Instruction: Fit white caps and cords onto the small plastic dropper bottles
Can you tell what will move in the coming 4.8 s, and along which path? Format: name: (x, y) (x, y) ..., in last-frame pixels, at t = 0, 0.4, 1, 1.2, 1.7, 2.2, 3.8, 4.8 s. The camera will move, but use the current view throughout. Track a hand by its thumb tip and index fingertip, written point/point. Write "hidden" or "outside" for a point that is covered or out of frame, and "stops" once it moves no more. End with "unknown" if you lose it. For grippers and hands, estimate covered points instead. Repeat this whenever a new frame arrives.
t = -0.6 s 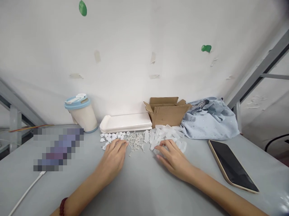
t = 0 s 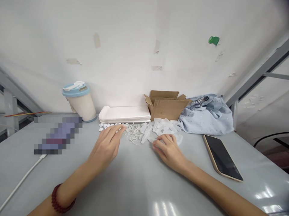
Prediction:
small translucent dropper bottle: (154, 139) (148, 149) (146, 156) (146, 156) (145, 159) (145, 159) (146, 164) (117, 162)
thin white plastic cord: hidden (132, 150) (130, 149) (133, 151) (134, 151) (136, 150) (145, 142) (121, 144)
left hand: (119, 137)/(127, 129) (139, 147)/(138, 147) (138, 149)/(139, 147) (139, 152)/(142, 151) (139, 153)/(140, 157) (142, 155)/(141, 158) (145, 170)/(148, 157) unknown
right hand: (156, 146)/(154, 146) (154, 155)/(155, 158) (151, 162)/(151, 164) (151, 162)/(151, 165) (151, 165)/(151, 169) (151, 167)/(150, 169) (149, 165)/(138, 159) (148, 160)/(143, 158)

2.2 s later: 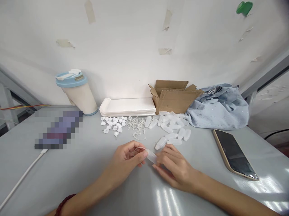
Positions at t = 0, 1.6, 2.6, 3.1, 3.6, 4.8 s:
small translucent dropper bottle: (152, 157) (155, 164) (119, 159) (108, 157) hidden hidden
small translucent dropper bottle: (160, 143) (160, 143) (160, 143) (160, 143) (160, 143) (156, 148)
thin white plastic cord: (142, 148) (153, 140) (125, 139) (116, 139) hidden hidden
left hand: (148, 152)/(146, 154) (153, 169)/(156, 155) unknown
right hand: (158, 164)/(157, 167) (157, 164)/(145, 157) (156, 157)/(148, 154) (154, 160)/(149, 159) (155, 158)/(150, 157) (160, 150)/(152, 148)

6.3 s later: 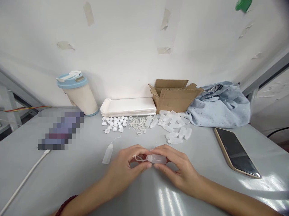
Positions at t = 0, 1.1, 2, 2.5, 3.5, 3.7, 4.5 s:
small translucent dropper bottle: (157, 159) (155, 161) (119, 153) (113, 155) (116, 155) (115, 155) (113, 153)
thin white plastic cord: (140, 158) (146, 140) (122, 138) (118, 139) (120, 138) (119, 138) (118, 136)
left hand: (152, 162)/(153, 160) (150, 169)/(156, 155) (117, 159)/(124, 147) (108, 161)/(119, 150) (119, 164)/(120, 143) (117, 163)/(118, 146) (110, 160)/(116, 146)
right hand: (158, 166)/(148, 154) (151, 170)/(150, 153) (153, 164)/(149, 154) (154, 164)/(149, 155) stops

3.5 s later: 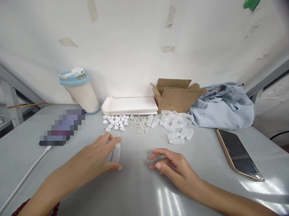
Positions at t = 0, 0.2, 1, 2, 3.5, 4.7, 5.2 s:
small translucent dropper bottle: (109, 157) (109, 157) (108, 152) (111, 147) (111, 146) stops
small translucent dropper bottle: (116, 154) (116, 153) (114, 152) (119, 145) (117, 146) hidden hidden
small translucent dropper bottle: (177, 141) (177, 141) (177, 141) (177, 141) (177, 141) (177, 143) (166, 145)
left hand: (120, 163)/(121, 142) (117, 162)/(119, 145) (111, 159)/(117, 145) (110, 155)/(117, 140) (119, 154)/(119, 142) (149, 156)/(142, 138) (137, 143)/(137, 121)
right hand: (155, 163)/(150, 155) (155, 162)/(150, 155) (156, 162)/(150, 156) (156, 162)/(150, 155) (156, 163)/(150, 156) (189, 145)/(176, 144) (168, 148)/(162, 142)

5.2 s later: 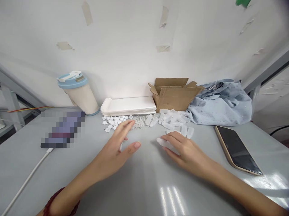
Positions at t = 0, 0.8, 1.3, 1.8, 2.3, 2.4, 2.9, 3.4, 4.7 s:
small translucent dropper bottle: (164, 143) (157, 152) (158, 150) (158, 153) (156, 157) (155, 158) (155, 158) (155, 160) (123, 148)
thin white plastic cord: hidden (152, 139) (154, 139) (154, 138) (152, 140) (152, 140) (152, 138) (152, 140) (127, 134)
left hand: (136, 142)/(136, 120) (150, 167)/(155, 144) (148, 171)/(157, 149) (147, 171)/(156, 154) (146, 159)/(150, 156) (150, 163)/(152, 149) (153, 166)/(154, 152) (153, 166)/(156, 152) (121, 153)/(128, 141)
right hand: (167, 146)/(161, 141) (158, 158)/(153, 143) (161, 155)/(153, 137) (160, 156)/(153, 142) (158, 163)/(150, 150) (158, 164)/(149, 151) (158, 160)/(150, 149) (157, 161)/(149, 150) (167, 147)/(163, 152)

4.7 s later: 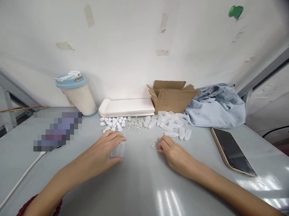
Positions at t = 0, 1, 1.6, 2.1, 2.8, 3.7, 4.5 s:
small translucent dropper bottle: (172, 134) (172, 134) (170, 132) (153, 153) (151, 161) (154, 162) (127, 150)
thin white plastic cord: (154, 146) (151, 164) (135, 141) (136, 146) (141, 154) (147, 139) (131, 135)
left hand: (119, 155)/(127, 143) (145, 163)/(148, 171) (136, 146)/(137, 148) (144, 151)/(143, 154) (147, 158)/(150, 161) (151, 168)/(157, 156) (122, 155)/(130, 146)
right hand: (165, 148)/(161, 153) (154, 160)/(155, 161) (177, 141)/(165, 138) (159, 159)/(162, 160) (153, 169)/(147, 154) (154, 157)/(151, 154) (158, 149)/(157, 144)

